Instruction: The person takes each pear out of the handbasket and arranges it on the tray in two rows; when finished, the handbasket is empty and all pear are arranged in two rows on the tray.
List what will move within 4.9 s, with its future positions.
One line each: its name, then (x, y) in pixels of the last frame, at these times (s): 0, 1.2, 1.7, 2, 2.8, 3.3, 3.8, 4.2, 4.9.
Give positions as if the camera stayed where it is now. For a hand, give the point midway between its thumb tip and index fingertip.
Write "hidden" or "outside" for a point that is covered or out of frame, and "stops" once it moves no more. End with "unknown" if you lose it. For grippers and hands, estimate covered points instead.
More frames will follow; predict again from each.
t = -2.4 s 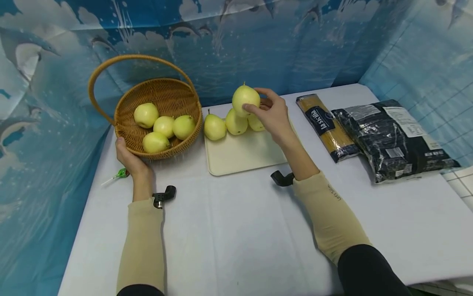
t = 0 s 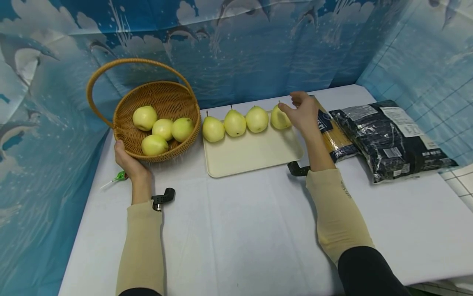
right hand: (293, 99) (221, 108) (190, 113) (170, 120) (159, 132) (156, 140) (158, 142) (156, 143) (151, 142)

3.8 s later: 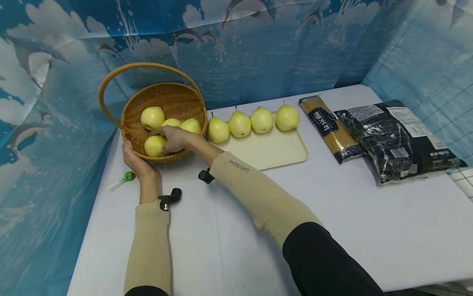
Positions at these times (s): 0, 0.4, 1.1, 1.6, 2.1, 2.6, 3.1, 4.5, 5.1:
yellow-green pear: (156, 146) (155, 146) (154, 145) (151, 145) (152, 139) (169, 131) (187, 143) (225, 160) (222, 162)
right hand: (165, 143) (163, 144) (158, 143) (159, 145) (160, 140) (176, 130) (195, 139) (235, 160) (234, 153)

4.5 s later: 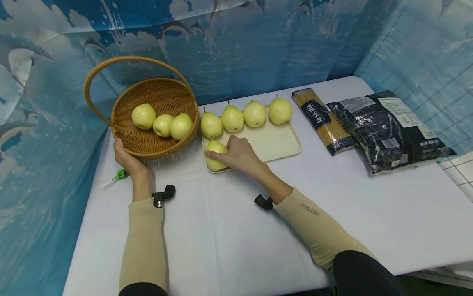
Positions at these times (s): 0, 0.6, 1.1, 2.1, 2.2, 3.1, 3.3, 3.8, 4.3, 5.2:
yellow-green pear: (182, 127) (182, 127) (182, 127) (182, 127) (182, 127) (173, 134) (171, 135) (167, 135) (161, 131) (155, 133)
right hand: (227, 155) (226, 149) (221, 132) (183, 113) (181, 115) (173, 131) (173, 134) (172, 138) (167, 134) (161, 130)

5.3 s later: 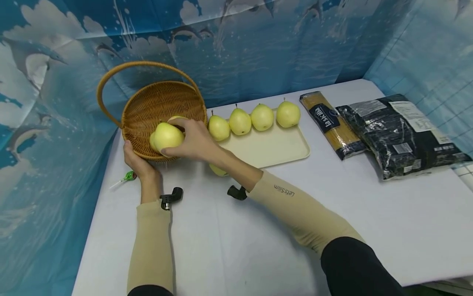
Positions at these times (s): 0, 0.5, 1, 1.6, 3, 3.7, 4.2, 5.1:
yellow-green pear: (169, 139) (194, 138) (228, 136) (244, 146) (247, 152) stops
right hand: (173, 135) (199, 134) (235, 132) (250, 141) (254, 128) (212, 125) (184, 125) (166, 127)

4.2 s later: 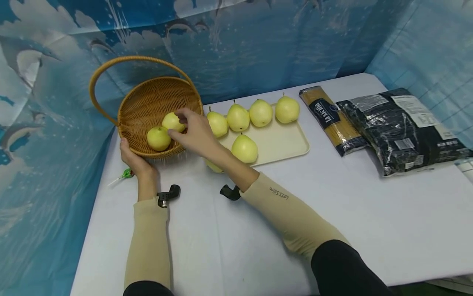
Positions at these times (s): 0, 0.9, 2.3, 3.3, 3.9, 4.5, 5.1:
yellow-green pear: (158, 138) (158, 138) (150, 142) (145, 138) (146, 128) (174, 133) (222, 124)
right hand: (179, 122) (162, 124) (154, 138) (152, 139) (150, 127) (178, 130) (230, 120)

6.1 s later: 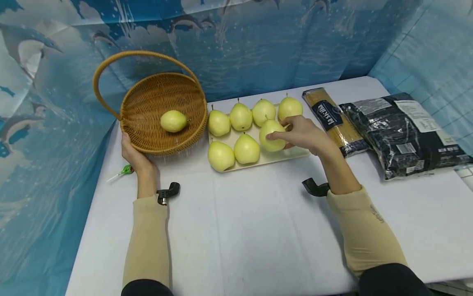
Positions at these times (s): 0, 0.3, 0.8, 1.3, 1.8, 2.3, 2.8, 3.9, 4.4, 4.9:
yellow-green pear: (174, 121) (174, 121) (174, 121) (174, 121) (174, 121) (174, 121) (174, 121) (174, 121) (169, 123) (160, 123)
right hand: (281, 130) (279, 140) (279, 138) (282, 127) (278, 113) (246, 112) (205, 111) (174, 111) (175, 109) (169, 117)

